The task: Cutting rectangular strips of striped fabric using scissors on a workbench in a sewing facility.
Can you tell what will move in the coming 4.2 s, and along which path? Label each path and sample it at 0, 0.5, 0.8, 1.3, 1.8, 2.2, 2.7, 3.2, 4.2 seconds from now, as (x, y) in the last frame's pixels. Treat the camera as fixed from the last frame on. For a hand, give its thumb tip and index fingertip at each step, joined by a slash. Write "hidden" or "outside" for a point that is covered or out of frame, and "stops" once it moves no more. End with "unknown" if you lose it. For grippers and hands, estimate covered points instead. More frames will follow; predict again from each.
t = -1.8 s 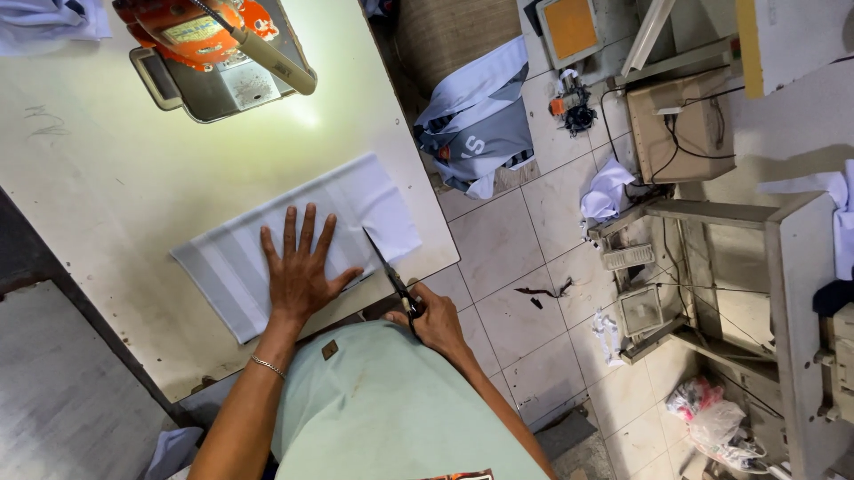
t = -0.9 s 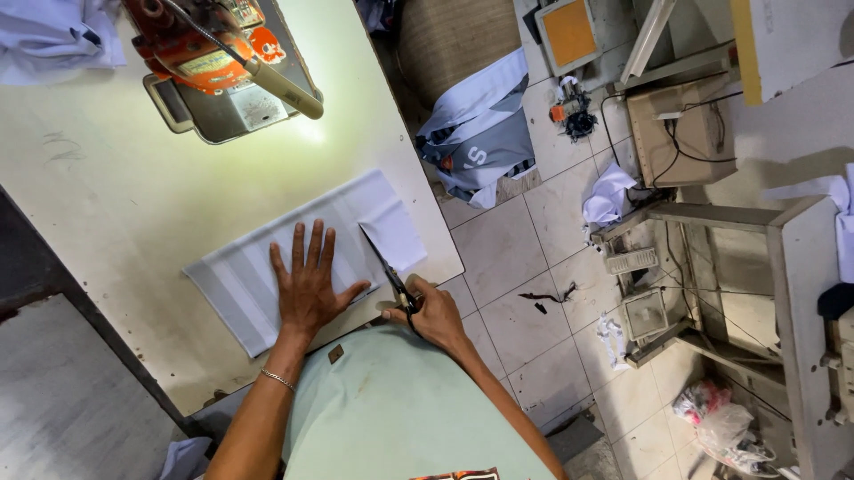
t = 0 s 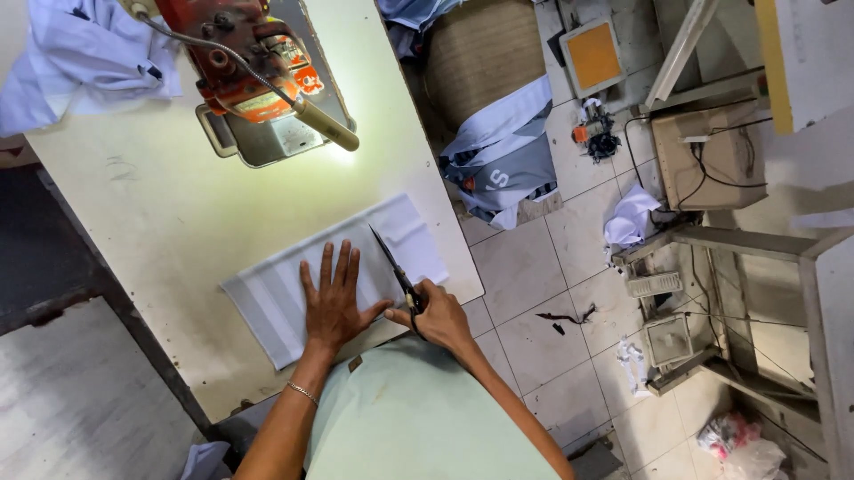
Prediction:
black-handled scissors: (403, 280) (402, 274) (399, 269) (399, 270) (469, 326) (464, 343) (471, 342) (466, 338) (459, 316)
pale fabric strip: hidden (407, 238) (407, 238) (407, 238) (407, 238) (410, 218) (406, 207) (400, 211) (407, 225)
left hand: (393, 303)/(358, 249) (393, 303)/(358, 250) (391, 299)/(358, 250) (392, 302)/(359, 251) (400, 293)/(374, 251) (416, 252)/(400, 208) (419, 260)/(416, 259) (413, 241)/(410, 240) (425, 275)/(401, 214)
right hand: (384, 314)/(412, 298) (391, 307)/(406, 290) (379, 302)/(408, 289) (385, 300)/(405, 290) (457, 351)/(467, 343) (450, 369)/(461, 362) (456, 363)/(465, 361) (452, 361)/(462, 358) (445, 352)/(469, 326)

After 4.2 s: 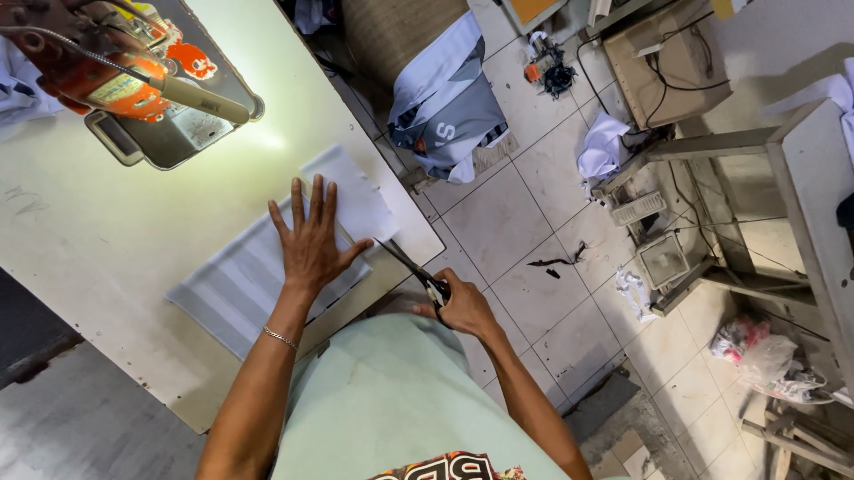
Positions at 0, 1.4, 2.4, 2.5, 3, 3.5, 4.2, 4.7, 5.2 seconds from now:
black-handled scissors: (420, 275) (417, 266) (405, 255) (405, 254) (397, 244) (392, 236) (380, 220) (368, 206) (368, 203)
right hand: (411, 312)/(434, 283) (413, 301)/(433, 287) (396, 285)/(418, 272) (396, 284)/(417, 272) (383, 277)/(408, 259) (382, 272)/(406, 255) (367, 251)/(392, 240) (354, 235)/(380, 227) (358, 233)/(379, 227)

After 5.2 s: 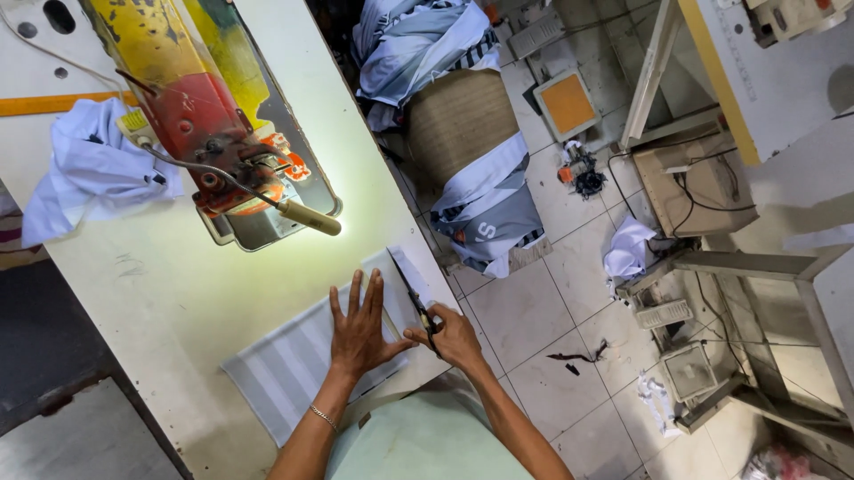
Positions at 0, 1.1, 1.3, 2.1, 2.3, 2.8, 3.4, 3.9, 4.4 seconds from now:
black-handled scissors: (418, 303) (418, 300) (416, 297) (439, 328) (495, 400) (524, 413) (468, 405) (455, 373) (453, 367)
thin white fabric scrap: (414, 273) (414, 273) (414, 273) (414, 273) (457, 315) hidden hidden (470, 337) (470, 337)
left hand: (416, 339)/(382, 277) (419, 339)/(382, 275) (420, 339)/(382, 275) (419, 339)/(384, 278) (391, 326)/(357, 285) (420, 317)/(407, 293) (422, 343)/(397, 295) stops
right hand: (406, 331)/(424, 325) (398, 326)/(425, 318) (399, 324)/(425, 317) (422, 352)/(436, 344) (488, 413)/(499, 435) (526, 470)/(530, 467) (458, 444)/(474, 424) (438, 410)/(464, 381) (443, 400)/(461, 385)

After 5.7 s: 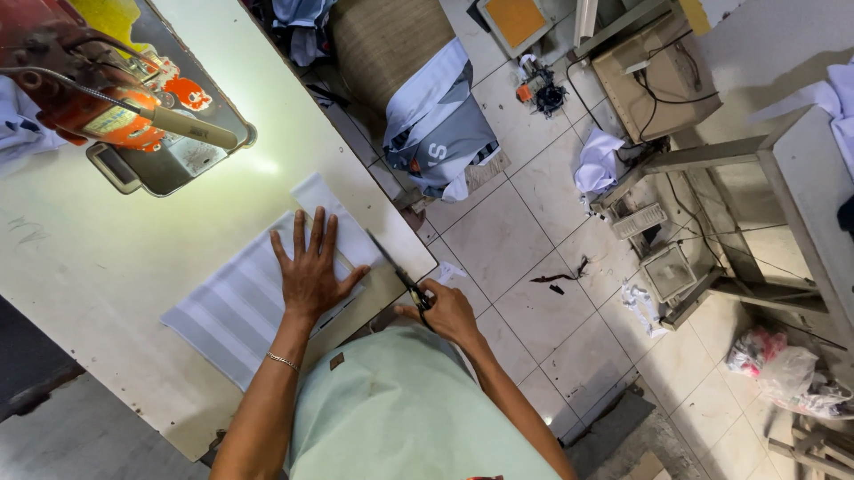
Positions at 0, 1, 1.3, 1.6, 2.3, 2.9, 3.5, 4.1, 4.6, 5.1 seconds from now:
black-handled scissors: (404, 277) (522, 346) (534, 309) (545, 313) (454, 329) (404, 336) (376, 344) (410, 323) (389, 348) (371, 338)
pale fabric strip: (339, 221) (284, 125) stops
left hand: (371, 267)/(337, 217) (332, 250)/(306, 229) (329, 282)/(298, 270) (293, 321)/(267, 314) (282, 348)/(259, 339) (302, 316)/(259, 284) (303, 320)/(266, 281) (295, 322)/(258, 284) (317, 327)/(288, 299) (314, 324)/(300, 326)
right hand: (396, 308)/(417, 297) (510, 343)/(509, 362) (516, 308)/(527, 313) (530, 314)/(538, 318) (442, 359)/(458, 329) (396, 366)/(412, 352) (378, 374)/(384, 356) (413, 339)/(408, 334) (413, 345)/(395, 365) (382, 353)/(381, 351)

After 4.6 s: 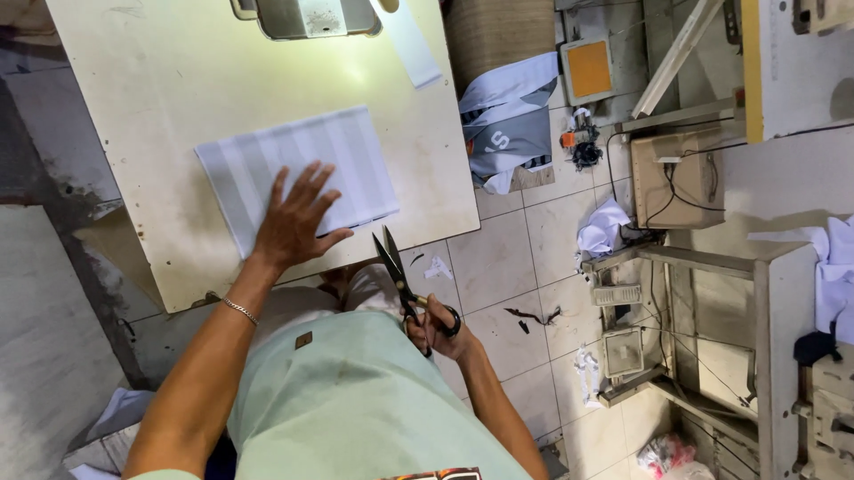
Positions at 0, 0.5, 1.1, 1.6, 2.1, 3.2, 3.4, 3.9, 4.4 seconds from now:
black-handled scissors: (404, 287) (395, 269) (393, 270) (388, 267) (386, 266) (381, 251) (380, 246) (381, 244) (375, 225)
left hand: (354, 233)/(340, 194) (353, 229)/(337, 226) (320, 236)/(310, 232) (319, 216)/(300, 166) stops
right hand: (430, 292)/(402, 306) (404, 284)/(395, 287) (393, 297)/(396, 290) (382, 293)/(392, 286) (376, 290)/(388, 281) (368, 277)/(390, 273) (365, 273)/(387, 268) (368, 276)/(387, 271) (358, 252)/(382, 253)

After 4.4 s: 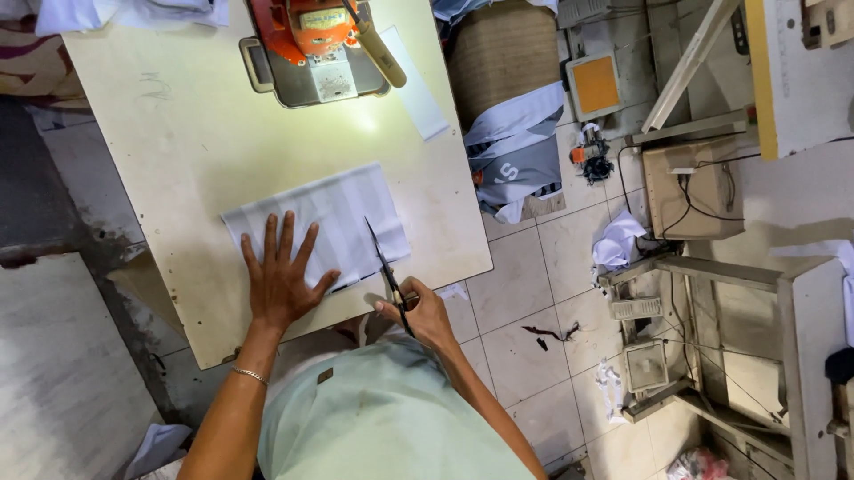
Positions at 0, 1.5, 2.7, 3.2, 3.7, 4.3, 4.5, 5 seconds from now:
black-handled scissors: (390, 276) (380, 250) (373, 229) (409, 244) (459, 318) (443, 323) (425, 329) (386, 330)
pale fabric strip: hidden (383, 211) (383, 211) (383, 211) (393, 186) (391, 178) stops
left hand: (339, 271)/(317, 225) (341, 270)/(317, 224) (340, 270)/(317, 223) (342, 271)/(317, 224) (400, 220)/(382, 165) (334, 284)/(305, 240) stops
right hand: (375, 305)/(397, 301) (362, 279)/(389, 278) (354, 255)/(379, 255) (392, 268)/(409, 263) (444, 341)/(456, 345) (429, 349)/(440, 340) (415, 351)/(423, 345) (375, 362)/(394, 343)

